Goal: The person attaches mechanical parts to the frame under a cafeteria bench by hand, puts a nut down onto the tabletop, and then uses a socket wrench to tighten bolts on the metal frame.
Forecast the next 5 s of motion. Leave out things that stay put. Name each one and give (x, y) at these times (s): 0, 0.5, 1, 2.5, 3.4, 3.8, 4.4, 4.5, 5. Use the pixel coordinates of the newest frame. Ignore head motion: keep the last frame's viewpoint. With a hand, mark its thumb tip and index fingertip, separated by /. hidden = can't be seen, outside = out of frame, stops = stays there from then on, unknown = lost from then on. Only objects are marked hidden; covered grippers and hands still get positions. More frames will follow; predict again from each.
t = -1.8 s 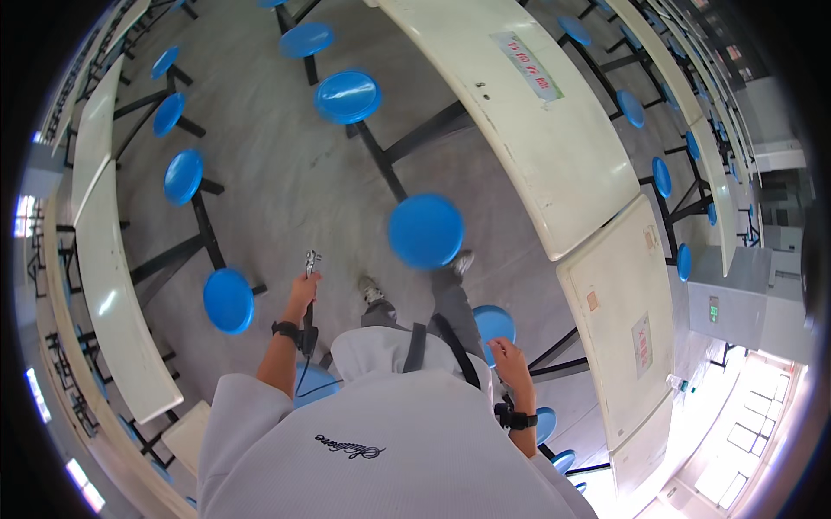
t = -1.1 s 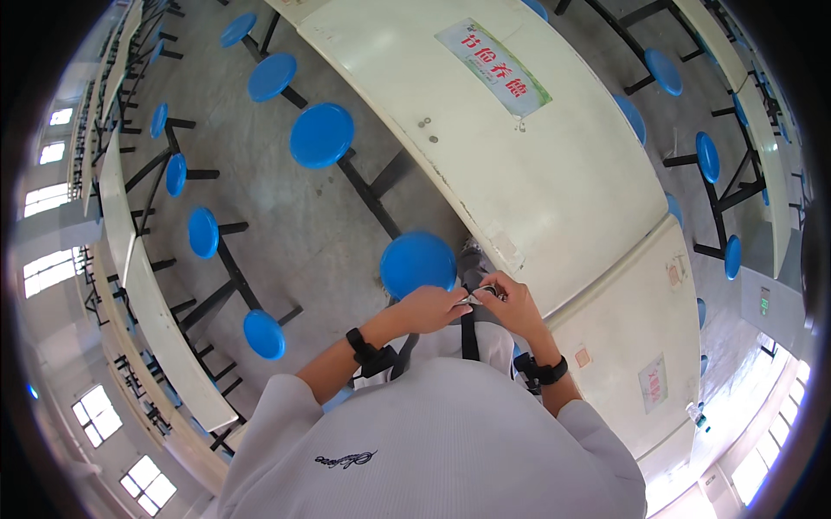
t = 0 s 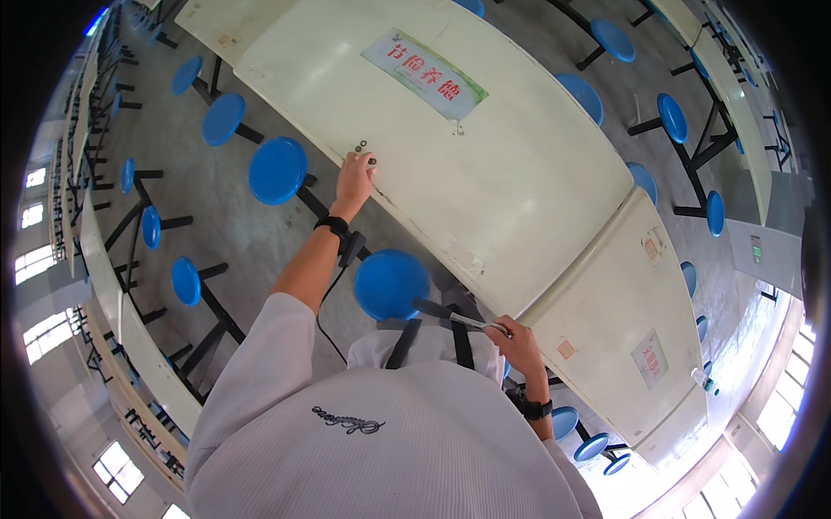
ratchet socket wrench with black grip: (461, 318) (458, 316) (452, 316) (361, 249) (361, 220) (356, 210) (358, 218) (359, 217) (367, 227)
short dark bolt: (373, 161) (371, 164) (355, 188) hidden hidden hidden (339, 242) stops
left hand: (372, 168)/(372, 156) (375, 166)/(369, 166) (382, 194)/(374, 194) (316, 269)/(317, 267) (314, 235)/(313, 233) (344, 236)/(345, 234) (353, 232)/(355, 233) stops
right hand: (490, 331)/(494, 331) (483, 329)/(491, 326) (475, 327)/(485, 324) (362, 250)/(373, 243) (376, 212)/(377, 208) (370, 206)/(373, 203) (365, 214)/(370, 210) (365, 212)/(370, 209) (366, 227)/(373, 219)

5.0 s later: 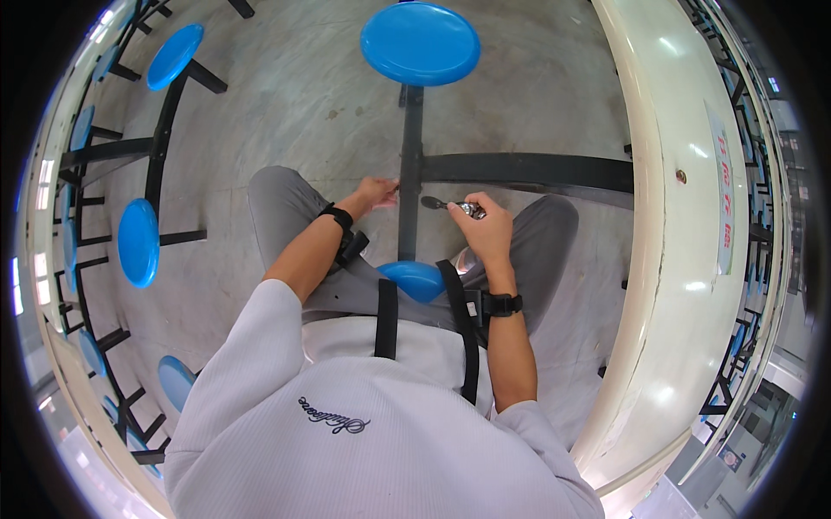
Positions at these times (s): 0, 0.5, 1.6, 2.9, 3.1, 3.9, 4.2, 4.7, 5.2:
ratchet socket wrench with black grip: (453, 206) (455, 197) (422, 220) stops
right hand: (456, 206)/(470, 205) (463, 194)/(476, 197) (421, 209)/(421, 191) unknown

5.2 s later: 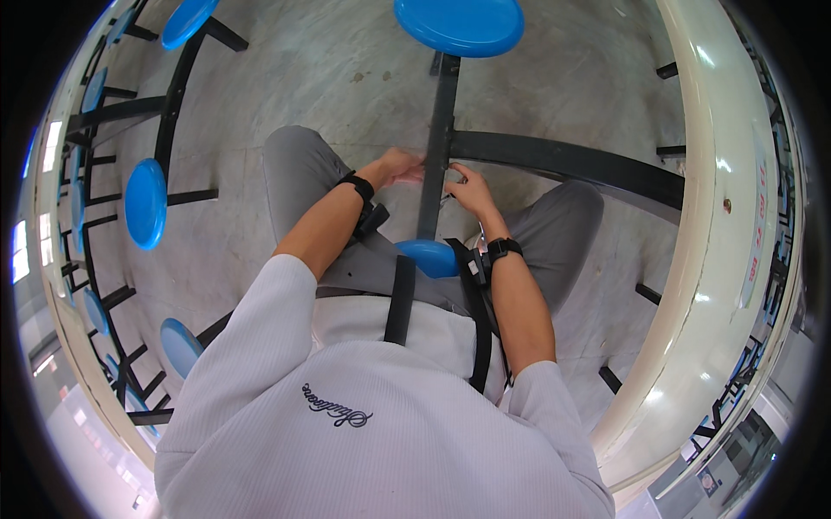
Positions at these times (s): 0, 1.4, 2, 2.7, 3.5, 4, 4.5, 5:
ratchet socket wrench with black grip: (448, 195) hidden hidden hidden hidden hidden hidden (498, 197)
small metal nut: (726, 206) (726, 206) (727, 186) (723, 184) (725, 195) hidden hidden hidden
left hand: (424, 155)/(426, 165) (565, 123)/(566, 119) (726, 185)/(725, 174) (728, 188)/(716, 175) (721, 204)/(724, 198) (726, 193)/(726, 181) (435, 19)/(452, 22) (414, 97)/(421, 101)
right hand: (446, 187)/(450, 169) (438, 179)/(442, 161) (435, 183)/(433, 169) (433, 180)/(433, 168) (436, 181)/(435, 165) (437, 189)/(434, 172) (468, 194)/(473, 166) (515, 168)/(517, 149)

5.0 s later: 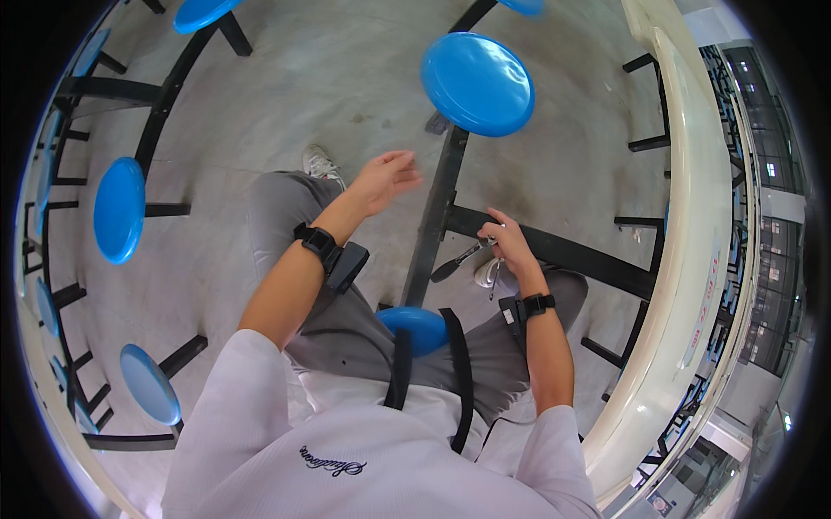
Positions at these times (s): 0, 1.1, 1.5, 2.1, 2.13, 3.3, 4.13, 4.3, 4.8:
ratchet socket wrench with black grip: (465, 256) (425, 245) (415, 245) (408, 248) (408, 248) (416, 228) (419, 235) stops
small silver spanner: (495, 279) (460, 265) (451, 269) (457, 270) (457, 270) hidden (456, 255) stops
left hand: (409, 154)/(413, 158) (408, 203)/(406, 204) (411, 202)/(412, 206) (404, 199)/(403, 204) (404, 199)/(403, 205) (403, 202)/(403, 205) (412, 205)/(409, 202) (416, 202)/(416, 199) (417, 205)/(421, 201)
right hand: (486, 233)/(487, 213) (452, 211)/(455, 214) (434, 218)/(436, 214) (407, 248)/(419, 213) (407, 248)/(419, 212) (436, 211)/(441, 211) (439, 217)/(439, 213) stops

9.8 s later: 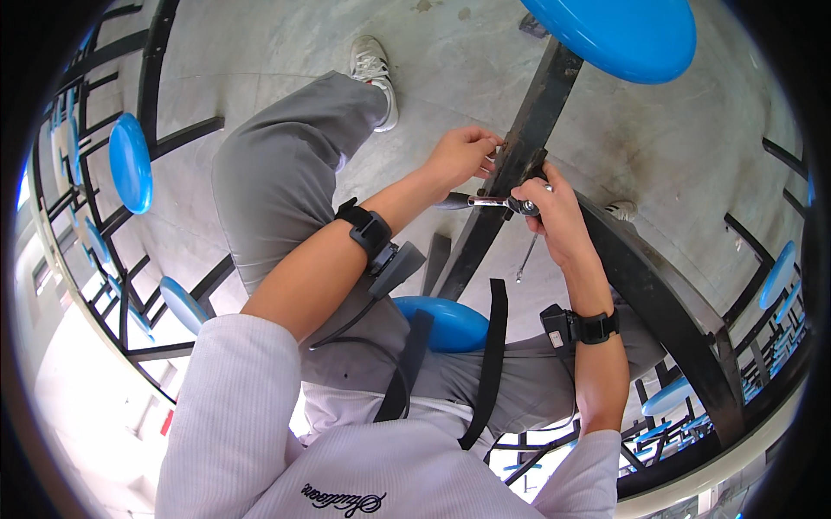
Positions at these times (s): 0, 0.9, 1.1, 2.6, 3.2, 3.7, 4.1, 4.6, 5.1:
ratchet socket wrench with black grip: (484, 201) (473, 200) (484, 202) (482, 199) (491, 196) (611, 290) hidden (712, 470) (713, 447)
small silver spanner: (530, 249) (520, 243) (528, 248) (526, 244) (534, 244) (596, 355) hidden (683, 514) hidden
left hand: (495, 142)/(503, 146) (486, 142)/(490, 144) (496, 147)/(499, 146) (486, 146)/(491, 144) (494, 125)/(502, 144) (489, 121)/(495, 128) (484, 73)/(483, 76) (648, 159)/(642, 151) (713, 436)/(723, 434)
right hand: (520, 188)/(526, 181) (509, 190)/(513, 175) (516, 190)/(520, 177) (514, 188)/(517, 168) (522, 192)/(524, 172) (677, 353)/(678, 331) unknown

